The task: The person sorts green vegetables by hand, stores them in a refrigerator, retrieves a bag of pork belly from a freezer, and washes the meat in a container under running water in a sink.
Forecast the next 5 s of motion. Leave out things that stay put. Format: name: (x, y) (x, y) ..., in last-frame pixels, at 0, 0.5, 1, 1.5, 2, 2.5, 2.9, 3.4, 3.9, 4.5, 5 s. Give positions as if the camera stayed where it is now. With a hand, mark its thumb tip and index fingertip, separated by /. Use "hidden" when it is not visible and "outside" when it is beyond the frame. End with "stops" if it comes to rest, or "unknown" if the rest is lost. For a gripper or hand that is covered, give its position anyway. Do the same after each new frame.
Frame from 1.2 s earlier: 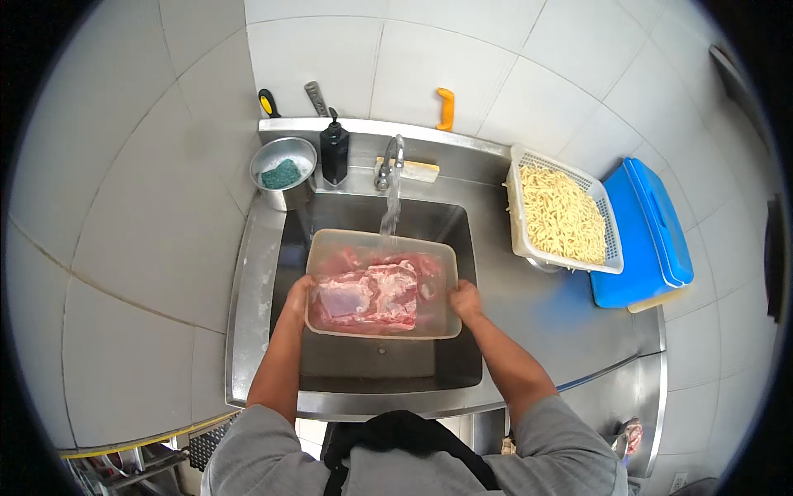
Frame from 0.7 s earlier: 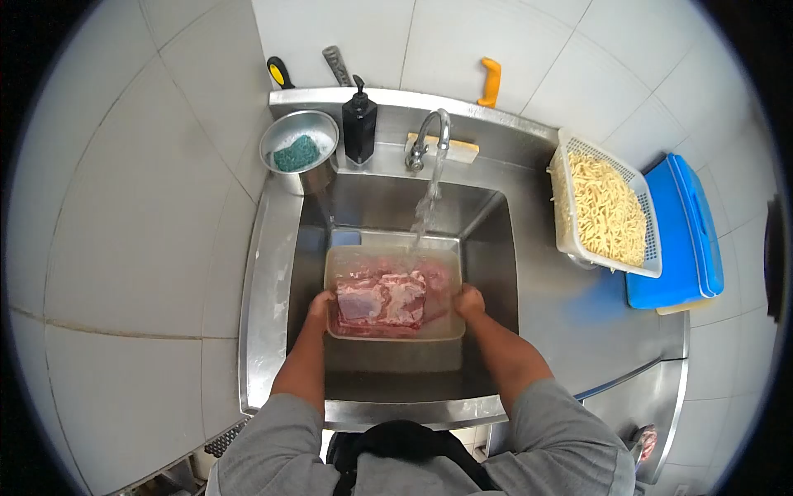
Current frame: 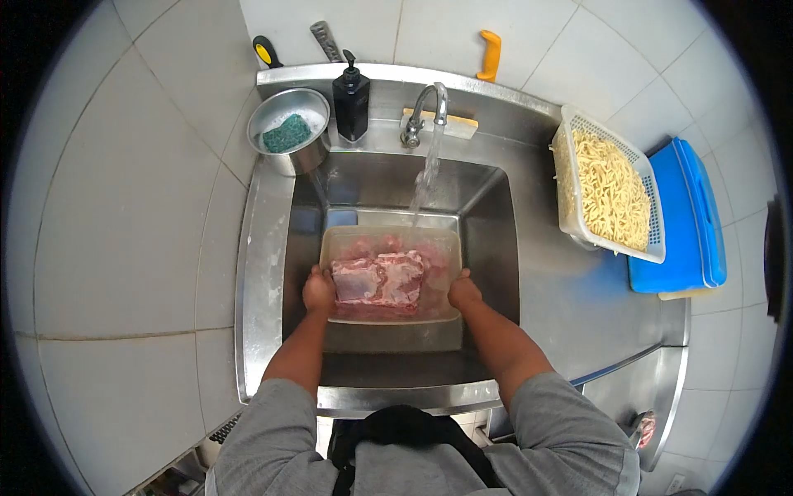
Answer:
clear plastic container with pork belly: (390, 275) (393, 276) (393, 277) (393, 278) (392, 279) (392, 278) (392, 278) (394, 279) (393, 278) (396, 271) (443, 249)
left hand: (327, 271)/(320, 271) (329, 268)/(322, 269) (329, 268)/(322, 267) (329, 267)/(322, 267) (328, 268)/(321, 268) (328, 268)/(319, 266) (329, 269)/(320, 267) (331, 267)/(323, 265) (331, 265)/(323, 263) (332, 251)/(329, 247) (372, 220)/(365, 218)
right hand: (457, 289)/(466, 278) (456, 298)/(466, 289) (453, 300)/(463, 289) (453, 301)/(465, 290) (455, 299)/(467, 290) (456, 293)/(466, 292) (452, 290)/(462, 290) (455, 292)/(462, 293) (455, 292)/(459, 294) (467, 291)/(467, 292) (541, 299)/(538, 302)

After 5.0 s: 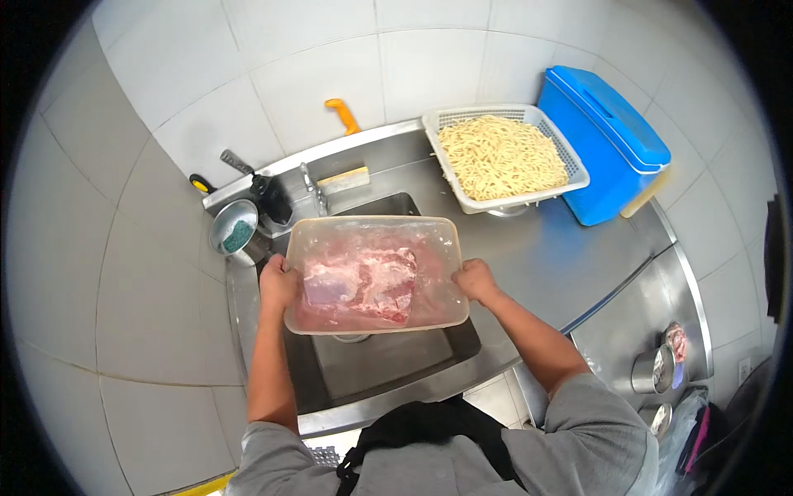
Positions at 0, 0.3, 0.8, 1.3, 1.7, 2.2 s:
clear plastic container with pork belly: (375, 274) (432, 284) (495, 281) (505, 283) stops
left hand: (294, 271)/(290, 272) (358, 287)/(352, 288) (445, 296)/(431, 298) (322, 222)/(324, 219) (330, 233)/(337, 212) (327, 381)/(303, 357)
right hand: (457, 276)/(461, 279) (514, 283)/(515, 286) (561, 262)/(565, 260) (559, 277)/(576, 262) (552, 299)/(569, 280) (405, 299)/(391, 280)

